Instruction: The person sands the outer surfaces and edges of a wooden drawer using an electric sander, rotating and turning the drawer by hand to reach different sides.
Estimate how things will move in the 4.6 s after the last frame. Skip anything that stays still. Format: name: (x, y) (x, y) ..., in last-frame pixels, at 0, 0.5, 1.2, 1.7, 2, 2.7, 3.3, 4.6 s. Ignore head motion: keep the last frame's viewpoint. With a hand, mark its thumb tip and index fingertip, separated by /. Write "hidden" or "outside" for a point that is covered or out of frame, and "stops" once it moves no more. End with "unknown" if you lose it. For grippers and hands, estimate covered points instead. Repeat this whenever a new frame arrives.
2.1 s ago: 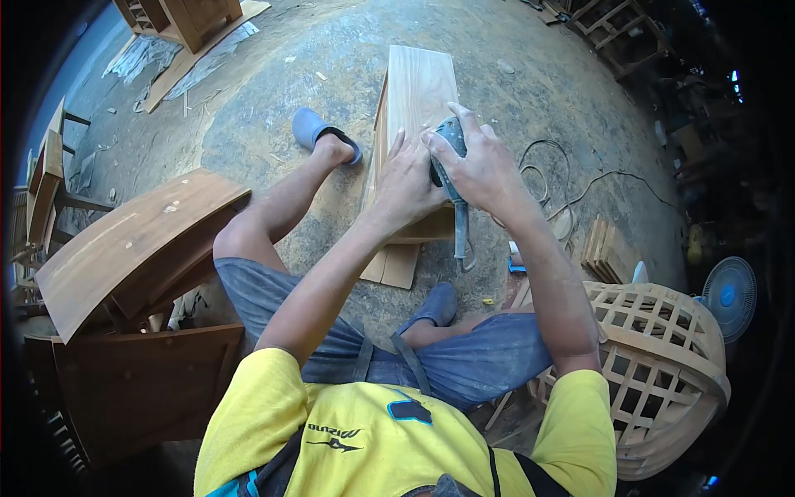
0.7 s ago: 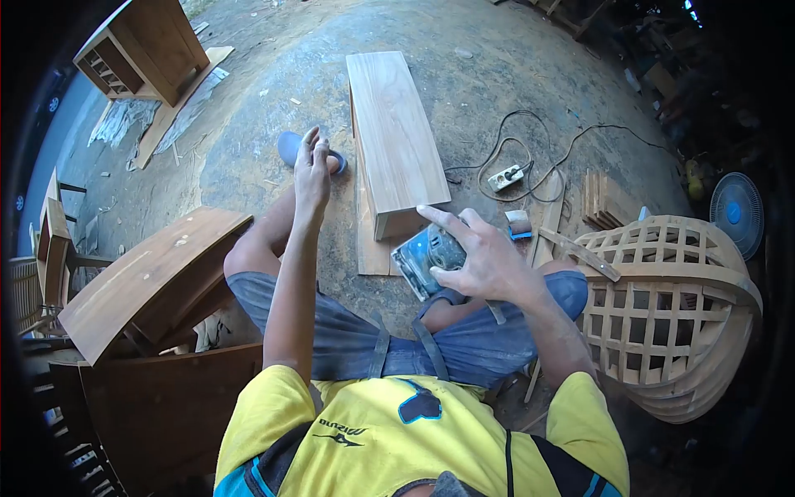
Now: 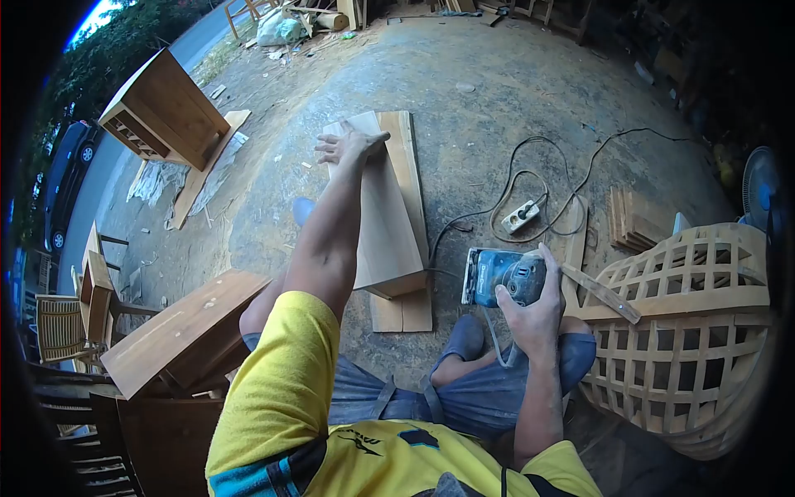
blue electric sander: (504, 277) (525, 265) (523, 267) (477, 237) (346, 252) (319, 254) (336, 253) (328, 258)
wooden drawer with metal rail: (383, 211) (377, 222) (395, 168) (360, 194) (360, 208) (362, 218) (364, 209) (361, 217)
left hand: (389, 137)/(336, 120) (374, 135)/(320, 111) (391, 150)/(322, 110) (375, 256)/(298, 230) (382, 263)/(293, 243) (380, 267)/(308, 243) stops
right hand: (502, 291)/(543, 246) (522, 277)/(561, 236) (521, 278)/(560, 238) (489, 246)/(500, 187) (362, 259)/(337, 194) (330, 258)/(302, 205) (353, 262)/(324, 206) (338, 262)/(310, 206)

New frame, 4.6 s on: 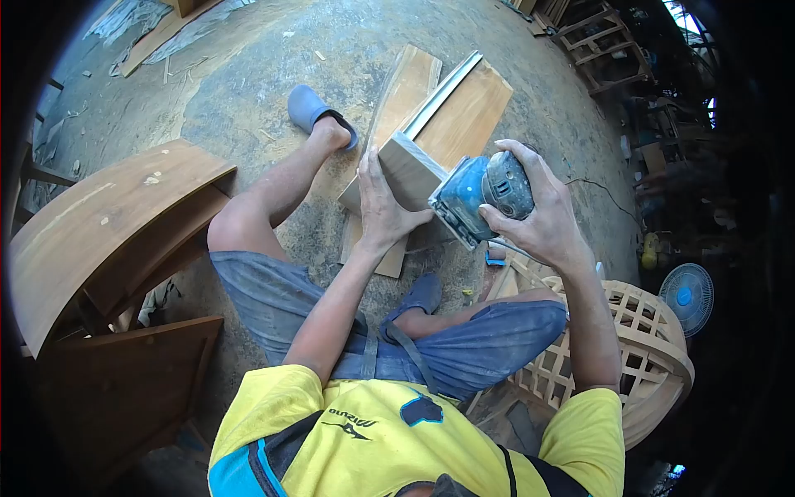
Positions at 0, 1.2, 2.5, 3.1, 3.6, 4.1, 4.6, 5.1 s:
blue electric sander: (482, 196) (497, 154) (501, 152) (517, 95) (517, 82) (502, 100) (508, 88) (517, 73)
wooden drawer with metal rail: (431, 149) (454, 135) (461, 139) (469, 133) (468, 132) (461, 138) (469, 131) (466, 131)
left hand: (432, 208)/(372, 147) (442, 209)/(384, 143) (457, 213)/(401, 140) (458, 212)/(415, 141) (455, 214)/(413, 144) (455, 212)/(420, 140) (455, 210)/(424, 139) (457, 215)/(412, 144)
right hand: (485, 204)/(502, 137) (497, 163)/(510, 104) (502, 163)/(512, 107) (521, 93)/(535, 65) (520, 80)/(527, 50) (502, 110)/(507, 61) (510, 98)/(512, 53) (520, 83)/(521, 43)

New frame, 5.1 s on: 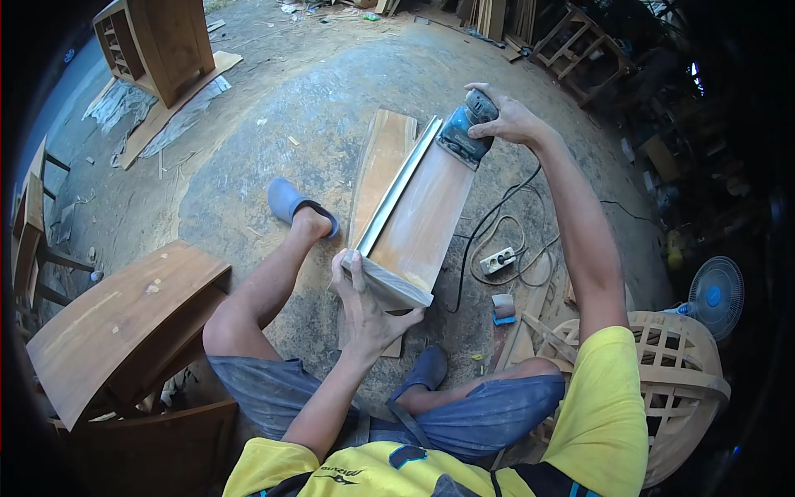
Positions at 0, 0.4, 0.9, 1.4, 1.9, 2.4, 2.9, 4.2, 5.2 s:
blue electric sander: (468, 128) (464, 130) (438, 184) (416, 231) (400, 226) (412, 198) (415, 187) (455, 125) (395, 234)
wooden drawer with metal rail: (412, 221) (404, 226) (393, 244) (382, 263) (375, 266) (379, 259) (382, 249) (396, 224) (385, 249)
left hand: (422, 308)/(349, 255) (422, 307)/(349, 253) (423, 307)/(345, 258) (405, 295)/(336, 248) (391, 295)/(325, 248) (361, 265)/(330, 242) (361, 256)/(347, 226) (345, 243)/(347, 211) (342, 239)/(352, 212)
right hand: (473, 139)/(466, 90) (472, 135)/(462, 86) (442, 195)/(440, 126) (421, 242)/(415, 161) (404, 239)/(395, 156) (414, 210)/(410, 132) (418, 194)/(412, 122) (453, 122)/(456, 78) (396, 248)/(397, 173)

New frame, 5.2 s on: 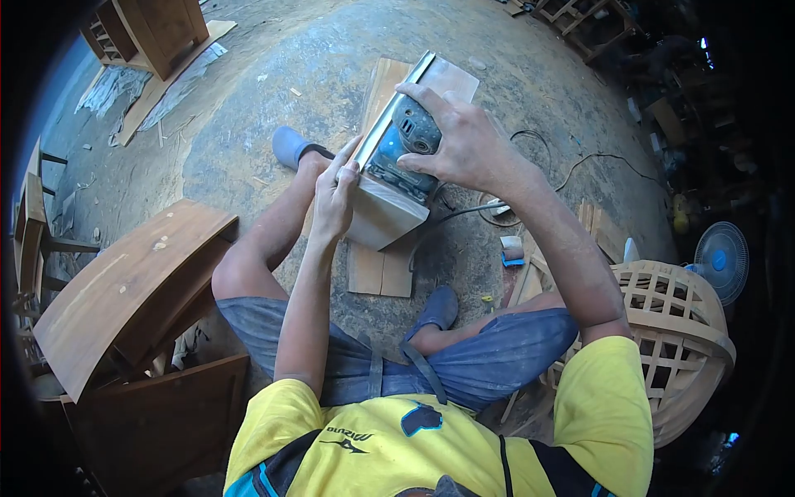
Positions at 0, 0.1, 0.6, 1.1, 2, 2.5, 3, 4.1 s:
blue electric sander: (405, 148) (403, 149) (414, 148) (474, 83) (472, 64) (468, 67) (425, 145) (453, 161)
wooden drawer with metal rail: (395, 171) (393, 170) (401, 168) (408, 153) (423, 144) (422, 149) (411, 165) (414, 161)
left hand: (351, 161)/(361, 138) (352, 160)/(360, 137) (349, 159)/(359, 138) (354, 161)/(359, 136) (371, 163)/(370, 135) (371, 164)/(369, 135) (356, 161)/(373, 139) (358, 158)/(374, 139)
right hand: (406, 162)/(405, 91) (405, 159)/(404, 88) (409, 161)/(409, 91) (469, 79)/(482, 39) (469, 68)/(469, 23) (468, 74)/(463, 27) (429, 165)/(417, 93) (454, 177)/(456, 107)

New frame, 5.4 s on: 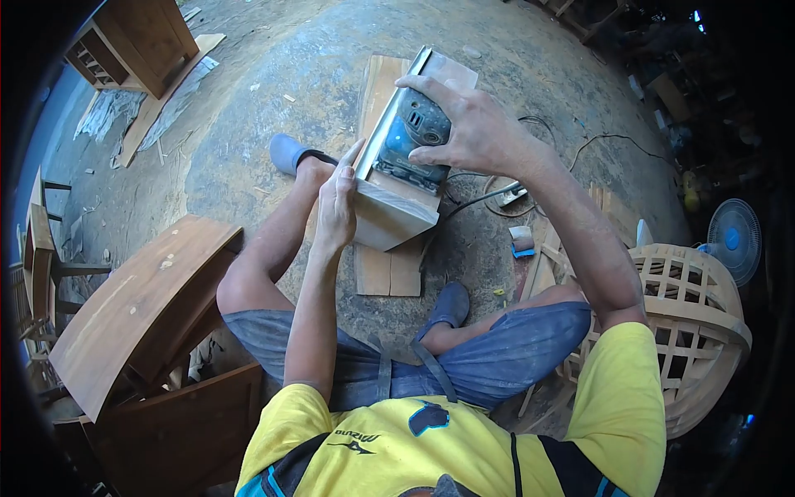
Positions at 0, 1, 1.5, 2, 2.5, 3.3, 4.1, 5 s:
blue electric sander: (415, 138) (433, 146) (459, 78) (472, 81) (456, 73) (438, 99) (443, 115) (450, 72)
wooden drawer with metal rail: (400, 164) (411, 155) (409, 148) (411, 152) (403, 157) (383, 167) (396, 164) (403, 157)
left hand: (342, 166)/(359, 140) (359, 168)/(360, 141) (376, 178)/(361, 141) stops
right hand: (414, 154)/(403, 82) (438, 168)/(424, 95) (456, 80)/(467, 35) (462, 68)/(505, 42) (453, 35)/(486, 40) (438, 53)/(483, 49) (447, 72)/(496, 65) (455, 31)/(489, 37)

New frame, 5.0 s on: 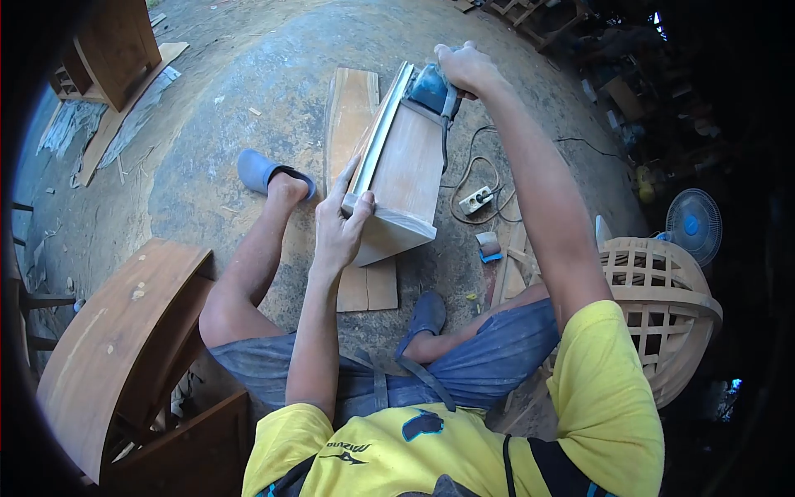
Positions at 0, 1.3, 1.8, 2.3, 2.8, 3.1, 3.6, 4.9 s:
blue electric sander: (435, 89) (410, 170) (417, 163) (416, 158) (414, 164) (417, 152) (414, 171) (423, 177)
wooden drawer with metal rail: (397, 174) (387, 189) (393, 188) (390, 189) (391, 188) (392, 185) (376, 195) (390, 185)
left hand: (371, 195)/(356, 158) (344, 185)/(354, 158) (345, 187)/(355, 159) (347, 186)/(355, 158) (344, 186)/(351, 157) (347, 187)/(353, 156) (350, 187)/(356, 161) (331, 185)/(343, 160)
right hand: (446, 50)/(473, 56) (419, 132)/(465, 117) (423, 123)/(469, 109) (423, 116)/(468, 99) (420, 122)/(462, 106) (424, 114)/(459, 101) (417, 127)/(450, 112) (422, 142)/(462, 114)

